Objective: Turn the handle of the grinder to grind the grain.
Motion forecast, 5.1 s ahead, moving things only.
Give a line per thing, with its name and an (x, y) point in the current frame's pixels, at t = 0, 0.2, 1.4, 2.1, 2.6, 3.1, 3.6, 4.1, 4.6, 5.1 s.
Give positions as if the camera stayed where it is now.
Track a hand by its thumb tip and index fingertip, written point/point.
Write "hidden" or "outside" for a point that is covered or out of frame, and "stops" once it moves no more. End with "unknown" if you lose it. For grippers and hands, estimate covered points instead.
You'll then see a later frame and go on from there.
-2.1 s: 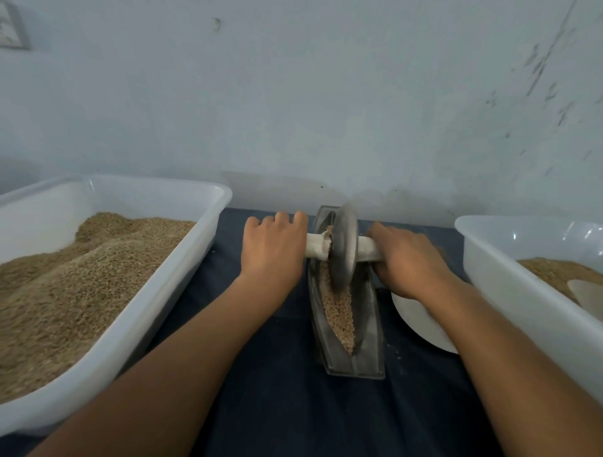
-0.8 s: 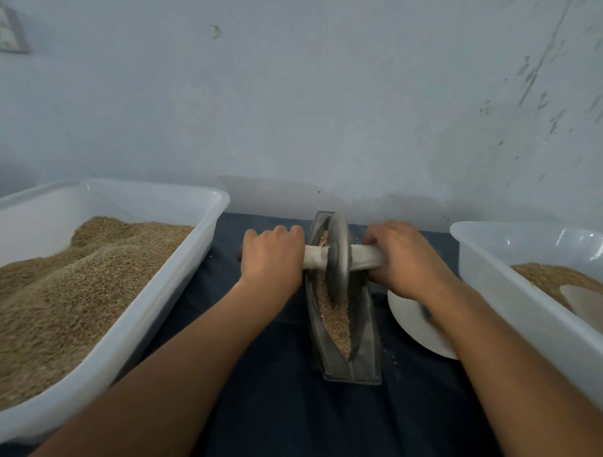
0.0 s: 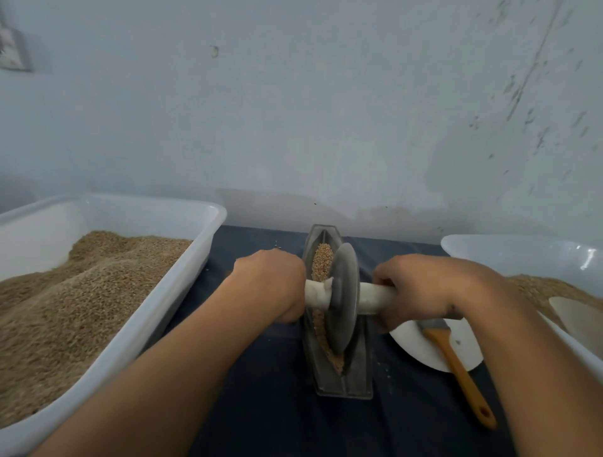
metal grinding wheel with white-wrapped axle handle: (343, 296) (341, 298) (338, 294) (336, 277) (334, 269) (344, 300) (345, 301) (330, 266) (331, 262) (332, 273)
left hand: (286, 310)/(284, 288) (283, 315)/(284, 292) (285, 314)/(284, 292) (289, 281)/(291, 263) (288, 268)/(293, 252) (284, 311)/(284, 294) (289, 316)/(287, 298) (285, 274)/(286, 262) (290, 259)/(294, 248) (285, 279)/(287, 262)
right hand: (378, 329)/(379, 305) (376, 330)/(378, 306) (374, 318)/(375, 304) (364, 287)/(360, 273) (362, 277)/(366, 266) (380, 336)/(380, 317) (385, 338)/(378, 304) (356, 276)/(359, 259) (368, 268)/(368, 250) (369, 296)/(372, 281)

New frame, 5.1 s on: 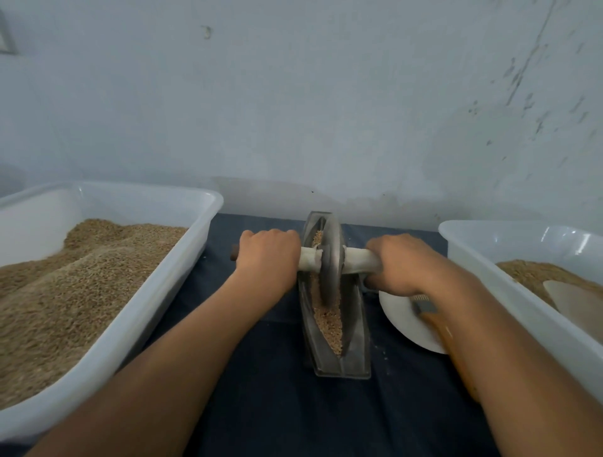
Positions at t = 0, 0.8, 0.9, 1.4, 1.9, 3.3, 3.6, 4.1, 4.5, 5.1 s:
metal grinding wheel with white-wrapped axle handle: (331, 260) (332, 269) (329, 259) (333, 242) (330, 249) (325, 236) (327, 249) (324, 283) (335, 264) (330, 249)
left hand: (283, 266)/(285, 249) (286, 277)/(288, 256) (287, 267)/(290, 244) (295, 239)/(301, 231) (289, 247)/(297, 239) (296, 238)/(305, 224) (293, 252)/(297, 239) (285, 288)/(286, 264) (296, 255)/(303, 242) (298, 254)/(303, 240)
right hand: (367, 282)/(370, 267) (364, 295)/(368, 261) (362, 281)/(365, 253) (361, 252)/(363, 236) (360, 259)/(358, 240) (363, 230)/(366, 228) (361, 246)/(365, 241) (371, 293)/(373, 262) (373, 268)/(366, 260) (368, 245)/(364, 248)

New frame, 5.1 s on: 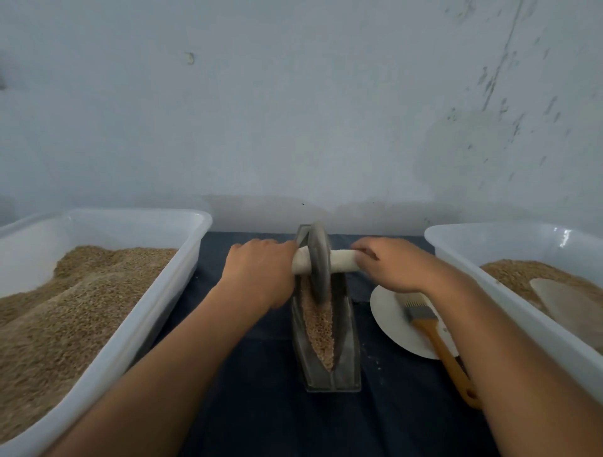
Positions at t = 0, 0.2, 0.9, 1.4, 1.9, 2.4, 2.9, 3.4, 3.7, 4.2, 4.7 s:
metal grinding wheel with white-wrapped axle handle: (319, 261) (322, 273) (322, 277) (319, 263) (323, 285) (325, 285) (322, 267) (319, 256) (321, 264) (325, 280) (330, 296)
left hand: (288, 269)/(292, 254) (287, 280)/(281, 265) (272, 289)/(274, 268) (278, 266)/(281, 245) (272, 298)/(275, 279) (276, 298)/(277, 280) (276, 272)/(279, 261) (277, 260)/(282, 250) (275, 269)/(278, 258) (275, 291)/(277, 263) (281, 314)/(281, 288)
right hand: (356, 255)/(353, 258) (366, 289)/(358, 274) (367, 290)/(363, 282) (355, 275)/(353, 255) (367, 300)/(365, 294) (357, 303)/(354, 292) (352, 280)/(339, 244) (348, 268)/(328, 226) (356, 275)/(338, 223) (354, 298)/(351, 275) (368, 320)/(361, 292)

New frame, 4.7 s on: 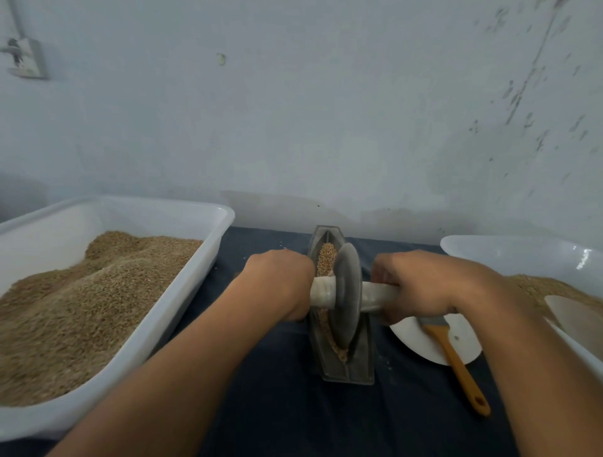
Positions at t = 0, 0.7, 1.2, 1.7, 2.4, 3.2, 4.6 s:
metal grinding wheel with white-wrapped axle handle: (346, 294) (339, 267) (337, 257) (338, 275) (343, 292) (341, 270) (342, 285)
left hand: (297, 308)/(299, 283) (293, 265)/(298, 256) (295, 256)/(299, 246) (293, 279)/(297, 258) (287, 291)/(295, 269) (296, 267)/(300, 253) (292, 284)/(298, 260)
right hand: (382, 319)/(377, 292) (369, 286)/(367, 262) (365, 269)/(363, 250) (370, 287)/(369, 270) (373, 296)/(371, 281) (368, 287)/(367, 266) (370, 291)/(372, 279)

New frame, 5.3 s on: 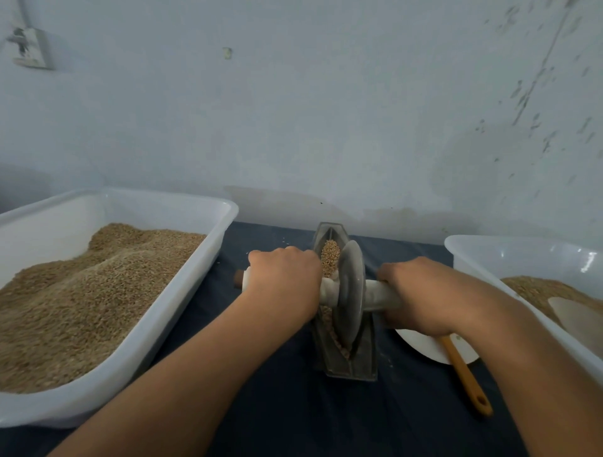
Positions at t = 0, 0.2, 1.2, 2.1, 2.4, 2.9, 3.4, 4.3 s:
metal grinding wheel with white-wrapped axle handle: (350, 293) (353, 292) (340, 258) (344, 275) (345, 280) (349, 293) (344, 281) (340, 263)
left hand: (297, 294)/(301, 265) (299, 287)/(306, 266) (297, 256)/(302, 248) (299, 275)/(305, 248) (298, 280)/(305, 253) (302, 306)/(305, 282) (293, 285)/(298, 269) (295, 260)/(302, 247)
right hand: (385, 314)/(382, 297) (382, 319)/(378, 300) (371, 275)/(365, 261) (370, 284)/(370, 270) (373, 292)/(372, 281) (377, 318)/(376, 299) (373, 289)/(371, 273) (369, 283)/(365, 263)

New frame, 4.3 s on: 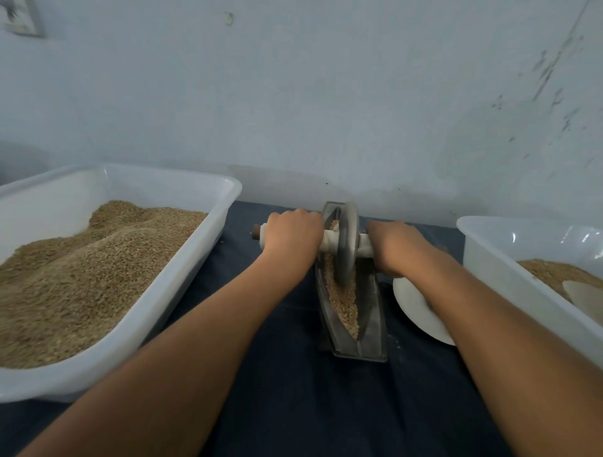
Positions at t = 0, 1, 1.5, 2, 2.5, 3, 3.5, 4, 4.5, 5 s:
metal grinding wheel with white-wrapped axle handle: (348, 243) (353, 265) (354, 267) (347, 247) (345, 240) (350, 258) (359, 270) (348, 255) (347, 237) (348, 228)
left hand: (301, 239)/(309, 226) (306, 275)/(307, 254) (306, 281)/(305, 256) (296, 241)/(302, 237) (299, 237)/(305, 227) (302, 261)/(306, 243) (313, 290)/(309, 260) (299, 263)/(303, 246) (303, 231)/(309, 223) (307, 218)/(312, 215)
right hand: (377, 264)/(373, 243) (386, 294)/(389, 277) (388, 291)/(391, 281) (376, 266)/(374, 231) (376, 254)/(373, 230) (384, 278)/(391, 271) (387, 308)/(397, 293) (379, 272)/(378, 256) (374, 258)/(377, 231) (373, 260)/(374, 237)

